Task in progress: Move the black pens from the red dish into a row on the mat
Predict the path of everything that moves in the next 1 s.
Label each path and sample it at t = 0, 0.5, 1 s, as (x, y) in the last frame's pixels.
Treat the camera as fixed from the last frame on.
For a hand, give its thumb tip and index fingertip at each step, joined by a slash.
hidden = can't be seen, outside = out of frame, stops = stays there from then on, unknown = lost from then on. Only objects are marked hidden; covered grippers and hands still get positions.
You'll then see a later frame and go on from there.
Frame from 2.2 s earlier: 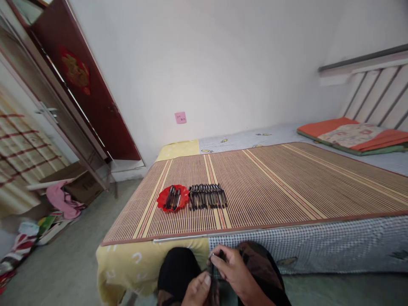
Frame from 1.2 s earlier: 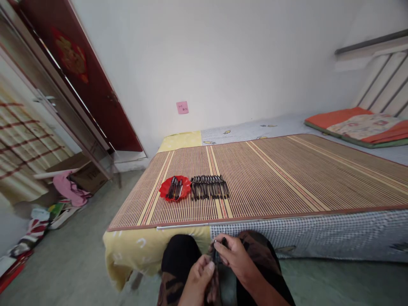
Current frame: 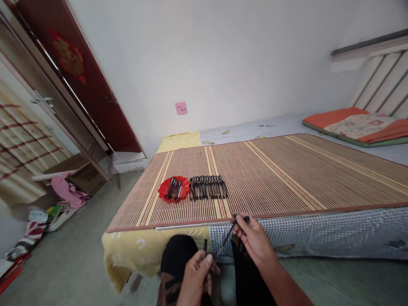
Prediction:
right hand: (237, 215)/(236, 217) (224, 227)/(222, 231) (213, 232)/(216, 238)

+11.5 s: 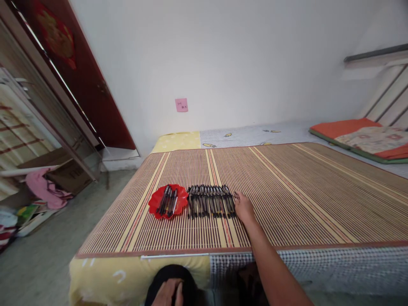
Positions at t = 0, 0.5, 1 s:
right hand: (236, 199)/(233, 192) (239, 224)/(223, 232) (213, 294)/outside

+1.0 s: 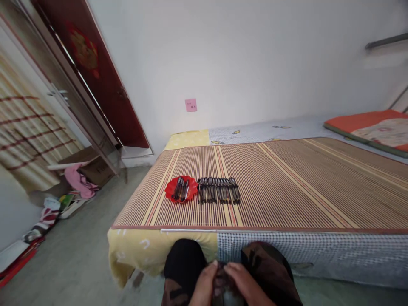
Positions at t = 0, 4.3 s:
left hand: (215, 256)/(224, 268) (208, 242)/(219, 245)
right hand: (219, 261)/(221, 273) (225, 238)/(209, 252)

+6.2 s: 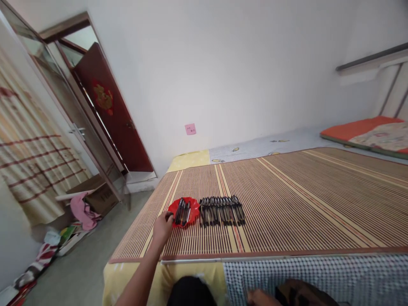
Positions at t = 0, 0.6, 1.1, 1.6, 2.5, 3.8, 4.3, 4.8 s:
black pen: (178, 211) (180, 209) (196, 246) (229, 285) (228, 291) (231, 298) (233, 302) (230, 304)
left hand: (172, 216)/(174, 216) (180, 207)/(178, 207) (197, 244)/(194, 246) (230, 283)/(231, 292) (229, 291)/(227, 301) (229, 289)/outside (233, 293)/outside (240, 305)/(246, 305)

